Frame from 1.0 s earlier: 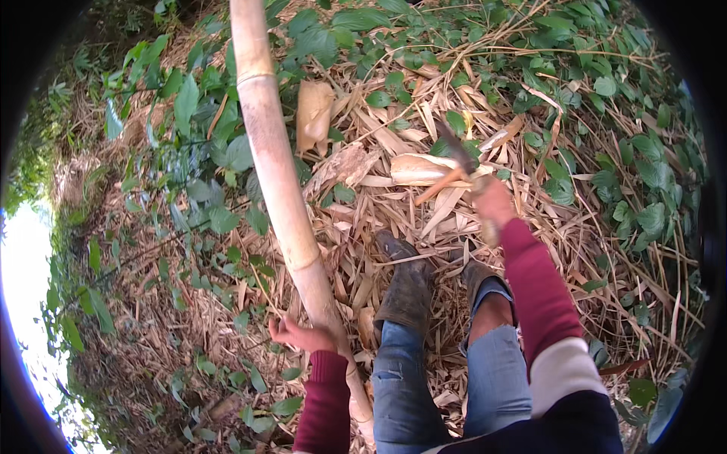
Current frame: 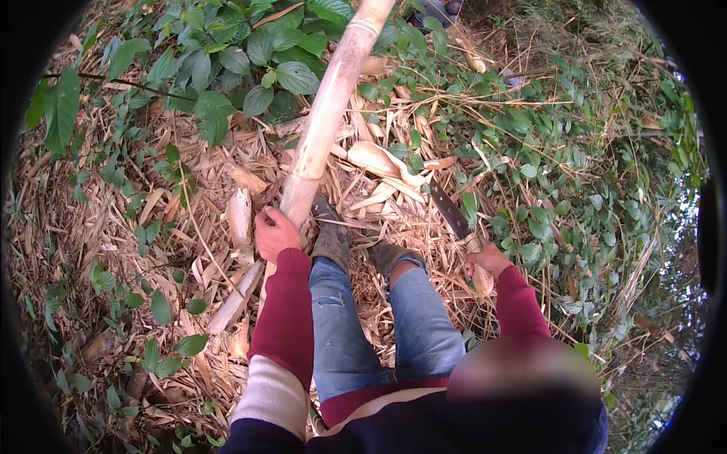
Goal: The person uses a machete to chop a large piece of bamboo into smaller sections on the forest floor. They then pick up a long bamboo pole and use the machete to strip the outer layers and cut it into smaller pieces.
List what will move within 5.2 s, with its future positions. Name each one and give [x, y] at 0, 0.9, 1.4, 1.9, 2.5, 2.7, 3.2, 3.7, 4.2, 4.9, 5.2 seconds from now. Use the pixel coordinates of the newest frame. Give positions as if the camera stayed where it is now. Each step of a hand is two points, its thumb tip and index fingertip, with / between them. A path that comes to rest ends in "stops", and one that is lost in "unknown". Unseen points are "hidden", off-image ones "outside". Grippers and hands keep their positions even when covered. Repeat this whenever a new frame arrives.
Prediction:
machete with wooden handle: [457, 222] [461, 59] [369, 16] outside outside [510, 86] hidden hidden hidden hidden hidden
long pale bamboo pole: [326, 113] [350, 74] [353, 75] [359, 67] [357, 72] [360, 68] [356, 63] [367, 28] outside outside [379, 48]
left hand: [269, 210]/[267, 216] [274, 214]/[274, 217] [272, 220]/[274, 220] [274, 218]/[276, 219] [276, 216]/[274, 216] [279, 215]/[277, 216] [278, 210]/[274, 213] [270, 213]/[262, 216] [249, 267]/[219, 260] [312, 313]/[238, 297] [271, 351]/[202, 355]
right hand: [465, 256]/[470, 248] [465, 101]/[474, 82] [433, 5]/outside outside outside [516, 92]/[521, 93] [480, 243]/[490, 242] [504, 288]/[518, 278] [497, 268]/[499, 255] unknown

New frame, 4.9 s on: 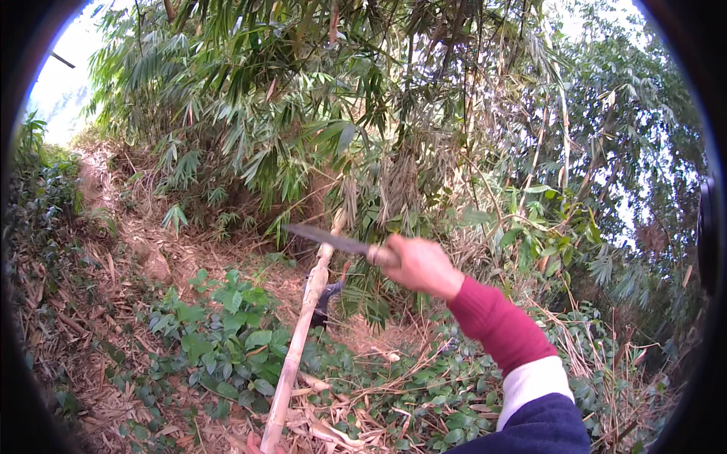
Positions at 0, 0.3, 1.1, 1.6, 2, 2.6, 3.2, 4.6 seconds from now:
machete with wooden handle: [346, 244] [354, 177] [417, 447] hidden hidden hidden [411, 430] [242, 442]
long pale bamboo pole: [296, 346] [293, 367] [288, 384] [296, 364] [301, 365] [302, 370] [299, 378] outside
left hand: [278, 447]/[248, 436] [259, 450]/[231, 438] outside outside [284, 446]/[257, 432] [284, 451]/[246, 439] outside unknown
right hand: [385, 267]/[395, 257] [406, 201]/[410, 184] outside outside [393, 440]/[400, 435] [394, 428]/[398, 427] [398, 449]/[402, 448] outside/[265, 443]

